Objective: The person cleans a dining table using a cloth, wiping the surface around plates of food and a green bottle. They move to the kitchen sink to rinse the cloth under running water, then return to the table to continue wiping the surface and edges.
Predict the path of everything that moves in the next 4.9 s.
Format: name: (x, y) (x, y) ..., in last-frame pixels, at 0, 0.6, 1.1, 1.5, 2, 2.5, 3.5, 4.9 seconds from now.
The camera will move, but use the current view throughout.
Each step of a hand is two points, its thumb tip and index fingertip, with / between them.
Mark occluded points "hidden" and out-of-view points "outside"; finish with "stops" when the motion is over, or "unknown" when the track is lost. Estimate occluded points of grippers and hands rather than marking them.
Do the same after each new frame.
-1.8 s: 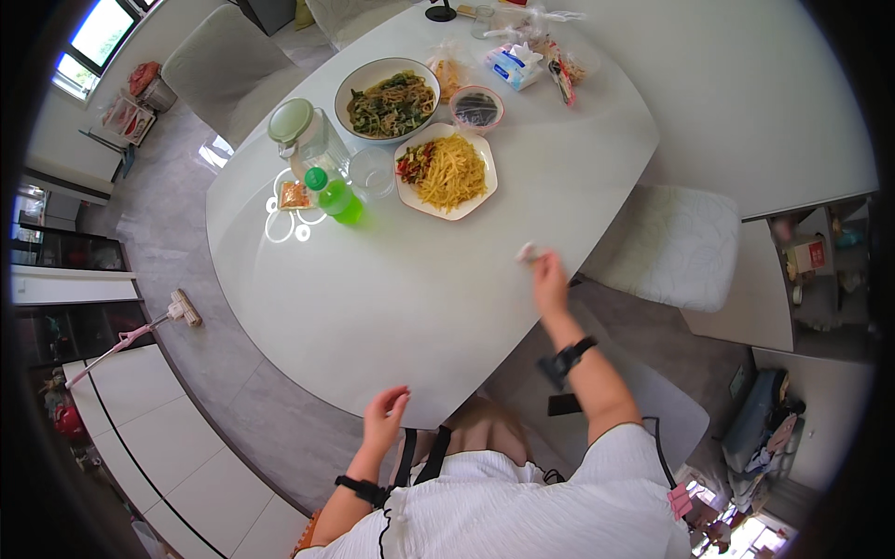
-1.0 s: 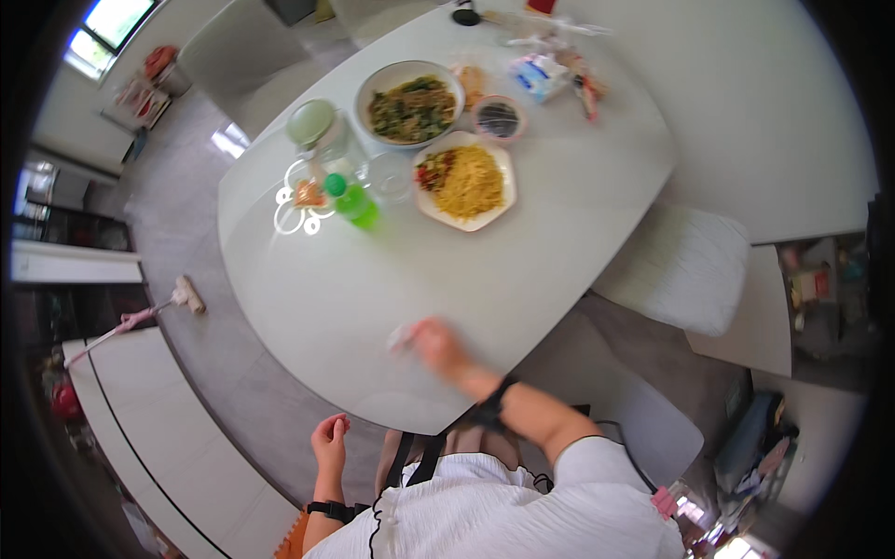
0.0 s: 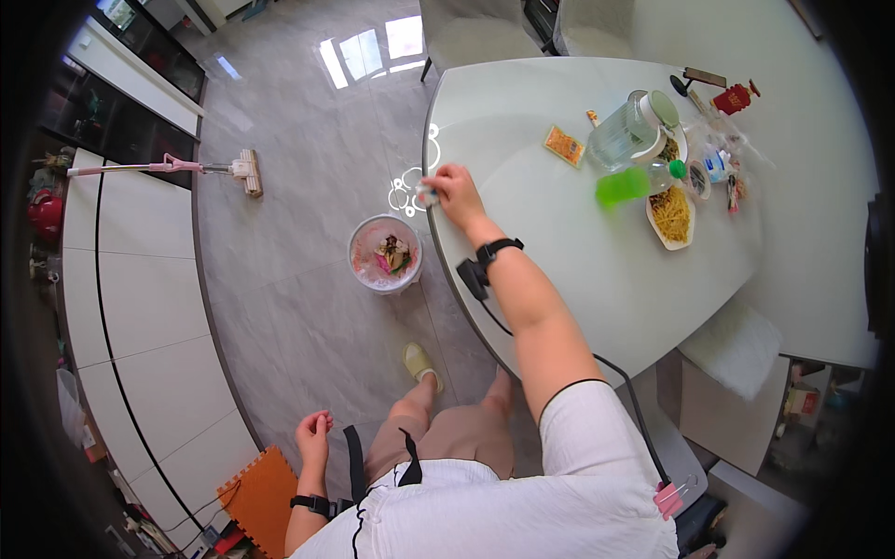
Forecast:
white polka-dot cloth: (428, 194) (510, 358) (566, 311) (566, 319) (481, 263) (412, 200) (339, 115) outside
left hand: (322, 415)/(326, 412) (317, 396)/(323, 393) (288, 402)/(292, 399) (284, 358)/(289, 355) (273, 320)/(277, 320) (252, 294)/(256, 294) (193, 187)/(197, 191) (207, 93)/(209, 92)
right hand: (440, 192)/(428, 184) (524, 356)/(507, 349) (566, 315)/(560, 314) (569, 327)/(570, 326) (494, 270)/(494, 263) (429, 199)/(431, 196) (344, 112)/(342, 110) outside

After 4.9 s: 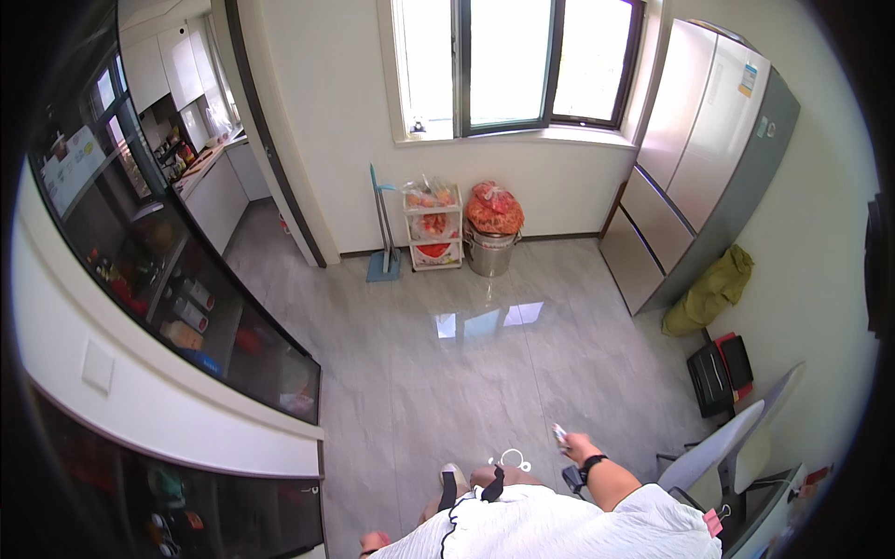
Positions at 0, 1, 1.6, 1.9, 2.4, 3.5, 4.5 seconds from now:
white polka-dot cloth: (561, 436) (392, 253) (284, 206) (255, 200) (222, 185) (233, 144) (257, 136)
left hand: (390, 518)/(394, 519) (333, 350)/(334, 352) (277, 220)/(280, 221) (246, 216)/(250, 216) (216, 202)/(219, 202) (230, 146)/(231, 145) (257, 134)/(258, 136)
right hand: (573, 436)/(572, 435) (393, 249)/(392, 253) (284, 200)/(284, 207) (254, 195)/(253, 201) (222, 181)/(221, 185) (236, 139)/(236, 142) (264, 118)/(264, 118)

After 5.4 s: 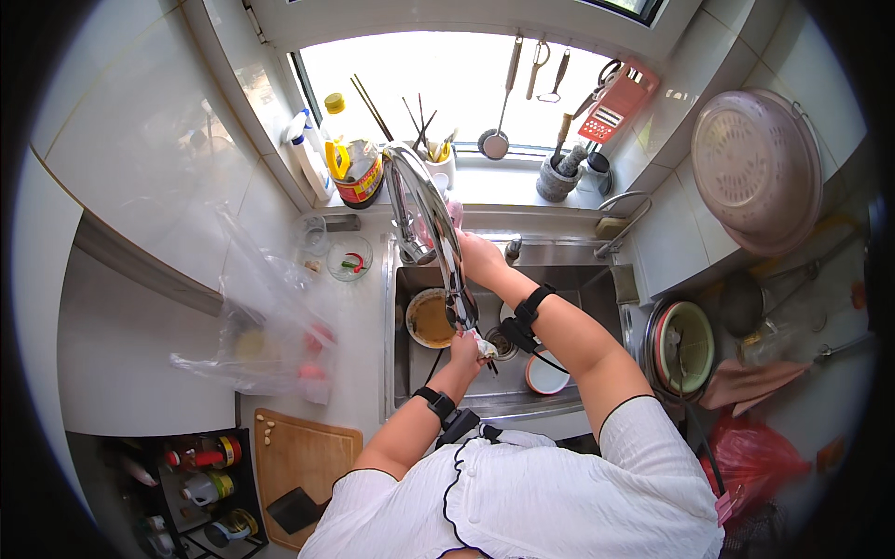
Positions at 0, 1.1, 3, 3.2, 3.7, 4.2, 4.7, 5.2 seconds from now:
white polka-dot cloth: (482, 347) (469, 345) (491, 346) (476, 350) (453, 354) (484, 350) (472, 346) (456, 357)
left hand: (469, 331)/(472, 328) (462, 340)/(467, 333) (457, 325)/(463, 328) (457, 330)/(462, 333) (430, 354)/(430, 346) (450, 334)/(465, 340) (463, 332)/(473, 328) (435, 342)/(444, 335)
right hand: (459, 247)/(453, 237) (477, 352)/(481, 353) (514, 339)/(505, 339) (486, 347)/(478, 352) (472, 348)/(474, 342) (451, 354)/(452, 355) (492, 362)/(487, 368) (470, 347)/(468, 352)

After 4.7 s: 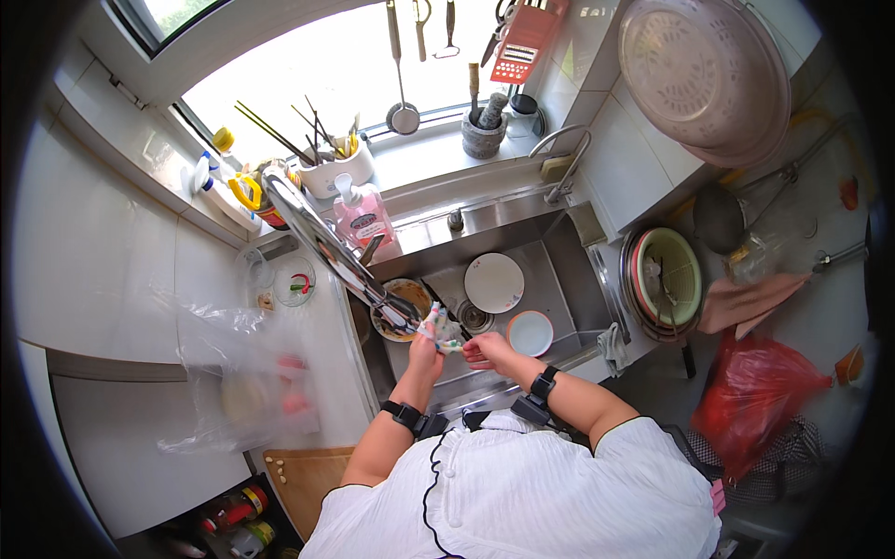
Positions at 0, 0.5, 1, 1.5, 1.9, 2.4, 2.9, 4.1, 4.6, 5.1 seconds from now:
white polka-dot cloth: (442, 330) (429, 345) (432, 330) (434, 340) (438, 340) (433, 340) (429, 344) (436, 340) (452, 336) (440, 346)
left hand: (428, 319)/(437, 311) (403, 337)/(410, 327) (428, 331)/(441, 327) (434, 337)/(442, 330) (438, 340)/(446, 332) (434, 339)/(442, 334) (431, 343)/(435, 337) (418, 331)/(424, 320) (429, 329)/(431, 327) (419, 330)/(424, 324)
right hand: (468, 340)/(464, 348) (442, 330)/(442, 335) (434, 332)/(440, 325) (441, 329)/(447, 317) (440, 342)/(437, 331) (440, 336)/(437, 326) (424, 351)/(421, 340) (454, 360)/(458, 359) (481, 328)/(472, 328) (458, 342)/(454, 345)

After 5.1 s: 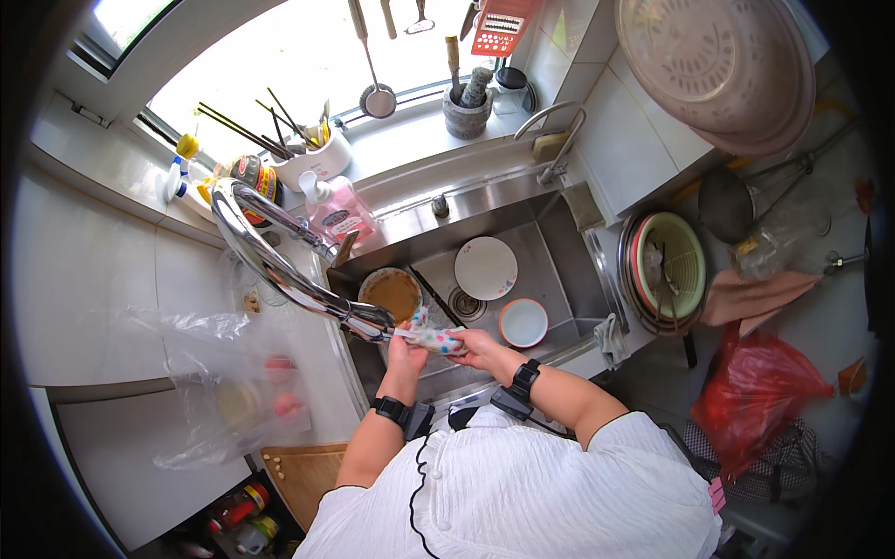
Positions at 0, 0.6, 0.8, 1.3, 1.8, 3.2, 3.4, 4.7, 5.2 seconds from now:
white polka-dot cloth: (431, 337) (426, 334) (413, 334) (434, 336) (426, 333) (448, 324) (447, 327) (439, 324) (437, 332)
left hand: (408, 321)/(413, 314) (393, 320)/(409, 315) (411, 324)/(425, 321) (432, 325)/(442, 318) (429, 330)/(439, 323) (447, 326)/(447, 317) (440, 332)/(443, 324) (431, 327)/(438, 321) (428, 334)/(435, 329)
right hand: (448, 333)/(445, 335) (451, 330)/(447, 328) (412, 335)/(416, 333) (438, 317)/(448, 312) (431, 330)/(428, 317) (442, 326)/(452, 315) (443, 325)/(446, 317) (430, 328)/(430, 323) (437, 340)/(434, 327)

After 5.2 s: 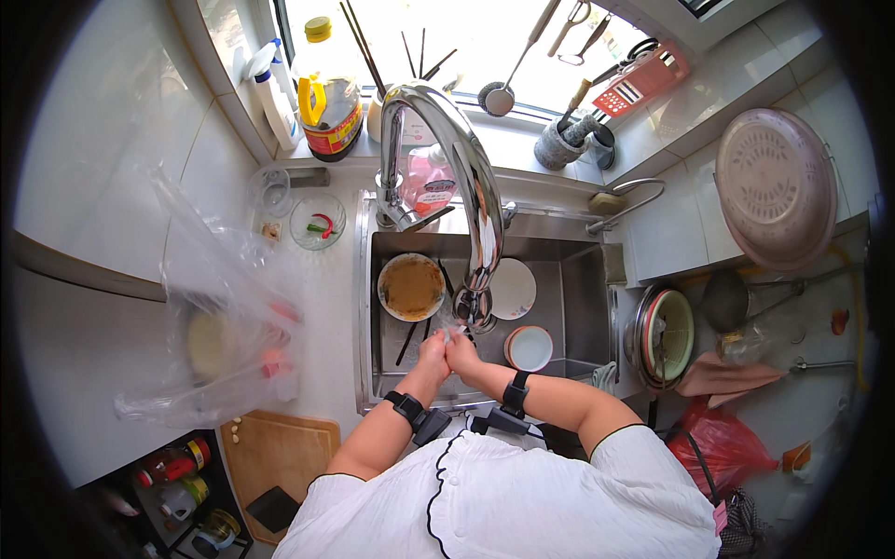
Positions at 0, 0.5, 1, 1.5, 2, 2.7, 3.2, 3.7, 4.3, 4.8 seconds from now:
white polka-dot cloth: (452, 333) (441, 337) (459, 327) (451, 323) (460, 326) (460, 330) (476, 338) (440, 320) (435, 333) (454, 334)
left hand: (444, 331)/(451, 329) (441, 327)/(446, 325) (451, 327)/(461, 327) (446, 329)/(455, 322) (455, 324)/(468, 321) (448, 326)/(457, 324) (454, 316)/(460, 325) (438, 317)/(448, 316) (438, 324)/(444, 324) (432, 327)/(445, 327)
right hand: (448, 341)/(447, 327) (448, 343)/(444, 332) (461, 323)/(456, 317) (448, 333)/(446, 323) (456, 323)/(452, 320) (452, 324)/(455, 330) (484, 334)/(484, 333) (432, 328)/(436, 319) (438, 325)/(438, 319) (463, 319)/(463, 323)

